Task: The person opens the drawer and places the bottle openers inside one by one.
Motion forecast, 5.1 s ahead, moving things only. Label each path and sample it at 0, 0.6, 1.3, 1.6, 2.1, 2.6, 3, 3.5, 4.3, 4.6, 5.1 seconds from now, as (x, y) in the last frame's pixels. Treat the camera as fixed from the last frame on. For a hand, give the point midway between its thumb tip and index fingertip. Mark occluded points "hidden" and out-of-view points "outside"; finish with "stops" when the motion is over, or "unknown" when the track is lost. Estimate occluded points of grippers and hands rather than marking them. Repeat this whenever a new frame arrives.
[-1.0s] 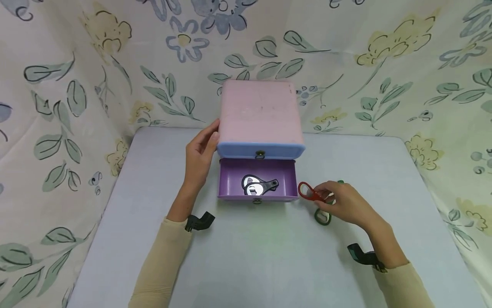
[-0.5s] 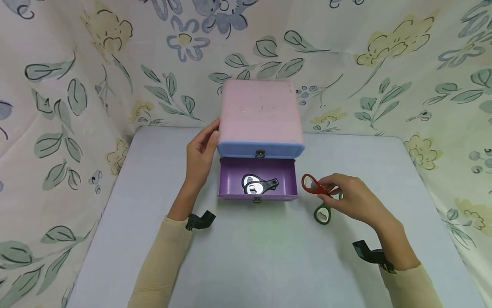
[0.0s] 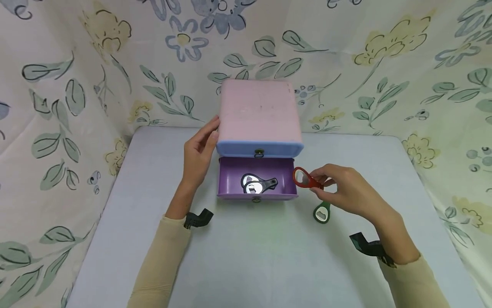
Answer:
red bottle opener: (308, 181) (290, 176) (268, 176) (265, 178) (256, 187) stops
right hand: (313, 188) (295, 183) (275, 182) (273, 181) (269, 181) (275, 185) (273, 193) (267, 214) (254, 211) (253, 209) (252, 197)

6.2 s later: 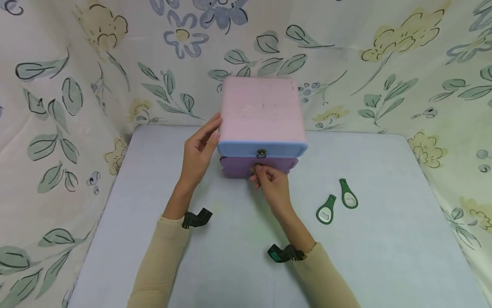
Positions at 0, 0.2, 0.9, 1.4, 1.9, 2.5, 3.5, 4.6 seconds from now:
right hand: (253, 170) (253, 169) (253, 176) (255, 184) (256, 180) (252, 180) (254, 184) (254, 184)

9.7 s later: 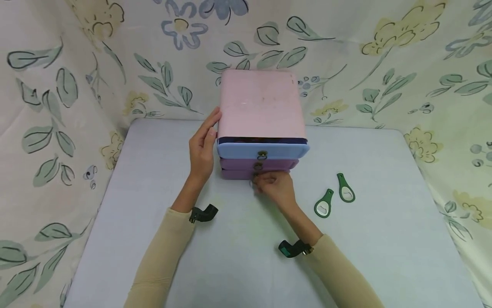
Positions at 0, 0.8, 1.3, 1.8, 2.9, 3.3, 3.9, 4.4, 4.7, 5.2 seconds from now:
right hand: (255, 179) (257, 174) (257, 174) (258, 172) (254, 192) (255, 200) (254, 206) (256, 206) (264, 208) (293, 203)

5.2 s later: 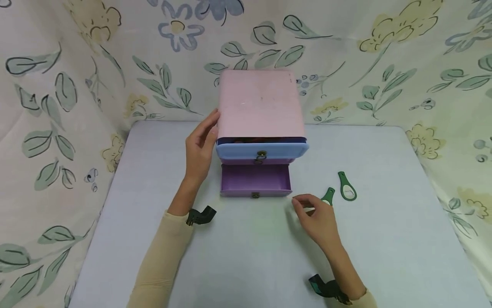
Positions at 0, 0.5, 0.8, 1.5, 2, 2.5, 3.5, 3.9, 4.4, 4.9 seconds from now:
green bottle opener: (327, 198) (327, 198) (327, 198) (326, 199) (321, 196) (319, 199) (315, 190) (304, 183) (279, 176) (259, 178)
right hand: (293, 202) (316, 198) (325, 198) (327, 200) (323, 200) (324, 200) (322, 193) (311, 184) (287, 175) (266, 177)

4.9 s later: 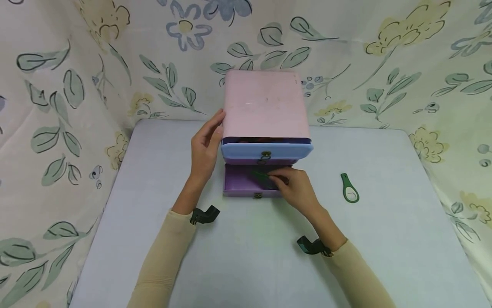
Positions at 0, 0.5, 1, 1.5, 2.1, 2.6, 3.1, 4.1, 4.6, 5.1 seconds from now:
green bottle opener: (349, 189) (349, 189) (349, 189) (349, 187) (348, 185) (350, 185) (350, 187) (343, 180) (341, 184) (333, 189)
right hand: (270, 177) (288, 178) (308, 176) (332, 178) (344, 187) (347, 188) (349, 191) (343, 185) (339, 185) (338, 188)

